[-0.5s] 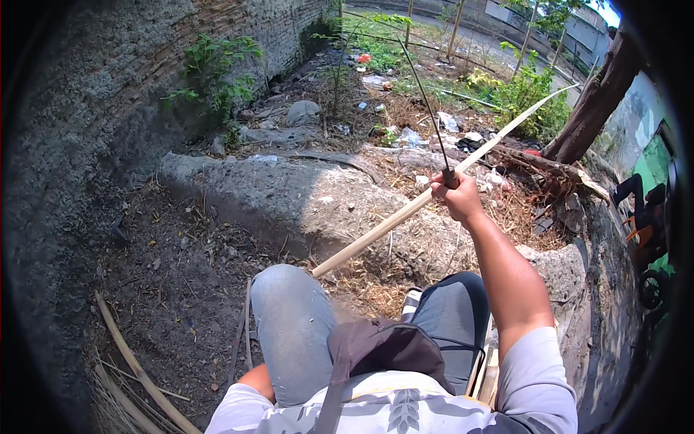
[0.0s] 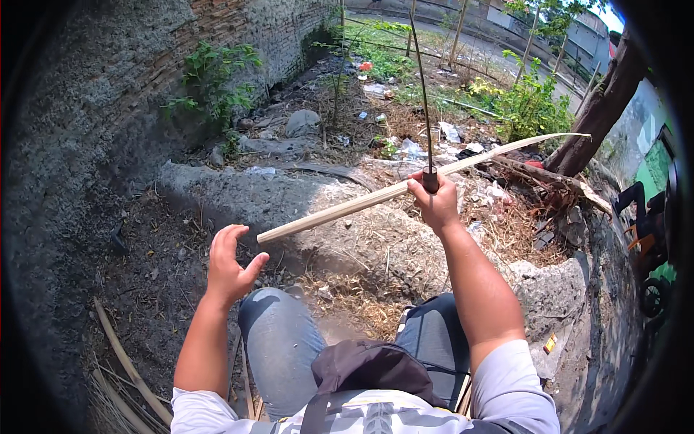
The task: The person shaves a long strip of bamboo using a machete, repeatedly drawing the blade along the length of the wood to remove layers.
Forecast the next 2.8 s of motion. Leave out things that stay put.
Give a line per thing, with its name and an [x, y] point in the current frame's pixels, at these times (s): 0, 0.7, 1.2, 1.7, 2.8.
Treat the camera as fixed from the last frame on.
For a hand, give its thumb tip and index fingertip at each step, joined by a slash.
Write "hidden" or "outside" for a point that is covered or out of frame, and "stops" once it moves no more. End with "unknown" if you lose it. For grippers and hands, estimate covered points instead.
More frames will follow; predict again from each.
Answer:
long pale bamboo strip: [418, 181] [390, 204] [338, 170] [353, 164] [338, 173]
machete with dark handle: [425, 103] [444, 114] [312, 175] [298, 227] [298, 203]
left hand: [262, 258]/[243, 232] [288, 274]/[278, 268] [268, 287]/[259, 292] [276, 289]/[266, 292] [272, 296]/[263, 299]
right hand: [408, 182]/[410, 180] [409, 190]/[414, 182] [362, 238]/[377, 229] [362, 257]/[372, 244] [367, 247]/[379, 238]

